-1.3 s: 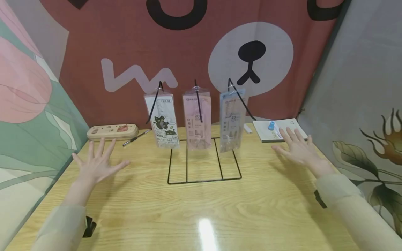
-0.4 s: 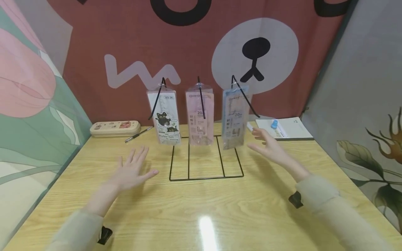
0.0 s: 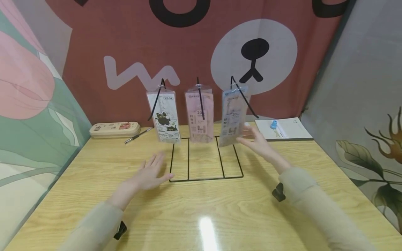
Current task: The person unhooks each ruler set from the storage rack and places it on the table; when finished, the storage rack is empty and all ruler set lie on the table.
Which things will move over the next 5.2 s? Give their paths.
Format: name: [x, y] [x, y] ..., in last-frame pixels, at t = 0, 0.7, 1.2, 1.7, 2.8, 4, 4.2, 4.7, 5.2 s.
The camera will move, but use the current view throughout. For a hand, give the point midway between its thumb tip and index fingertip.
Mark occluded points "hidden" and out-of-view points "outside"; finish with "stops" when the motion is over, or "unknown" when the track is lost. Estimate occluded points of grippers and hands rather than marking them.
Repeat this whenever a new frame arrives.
lavender ruler set packet: [232, 117] [237, 126] [252, 151] [279, 142] [255, 156] stops
blue ruler set packet: hidden hidden [233, 113] [233, 113] [233, 113] [235, 116] [237, 120] [250, 145] [284, 148]
left hand: [170, 163] [177, 167] [177, 168] unknown
right hand: [242, 133] [239, 142] [253, 168] [279, 159] [272, 148] [235, 127] [238, 132] [253, 160] [285, 167]

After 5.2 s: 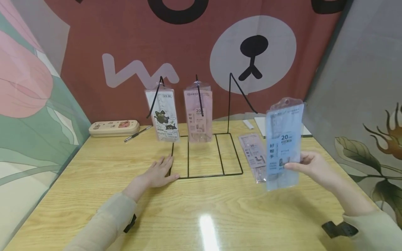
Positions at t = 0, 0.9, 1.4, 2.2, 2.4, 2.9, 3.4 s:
blue ruler set packet: [283, 145] [284, 155] stops
pink ruler set packet: [199, 115] [199, 115] [199, 115] [199, 115] [198, 115] [200, 124] [206, 148]
right hand: [284, 164] [294, 154] [266, 139] [213, 126] [206, 131] [206, 142] [215, 169]

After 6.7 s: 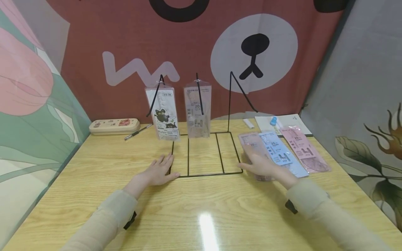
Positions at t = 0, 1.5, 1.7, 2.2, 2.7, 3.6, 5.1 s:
white ruler set packet with black cat print: [163, 113] [163, 113] [163, 113] [167, 114] [166, 117] [129, 141] [154, 164]

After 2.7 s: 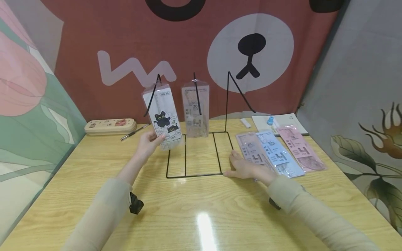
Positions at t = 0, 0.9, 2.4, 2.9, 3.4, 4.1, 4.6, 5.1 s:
white ruler set packet with black cat print: [163, 117] [126, 141] [151, 165] stops
pink ruler set packet: hidden [161, 112] [161, 112] [161, 112] [161, 112] [159, 129] [130, 148] [107, 151]
left hand: [166, 134] [141, 160] [140, 146] [151, 124] [162, 123] [162, 146] [134, 168] [103, 164]

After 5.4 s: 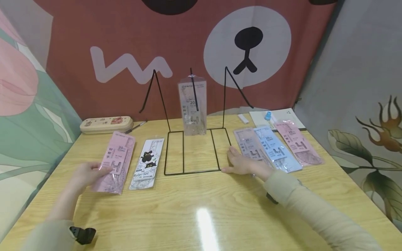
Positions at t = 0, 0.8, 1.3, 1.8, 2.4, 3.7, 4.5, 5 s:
lavender ruler set packet: [193, 107] [193, 107] [193, 107] [193, 107] [194, 108] [191, 147] [106, 150] [90, 161]
left hand: [110, 168] [120, 153] [150, 136] [181, 128] [194, 122] [187, 169] [101, 162] [83, 167]

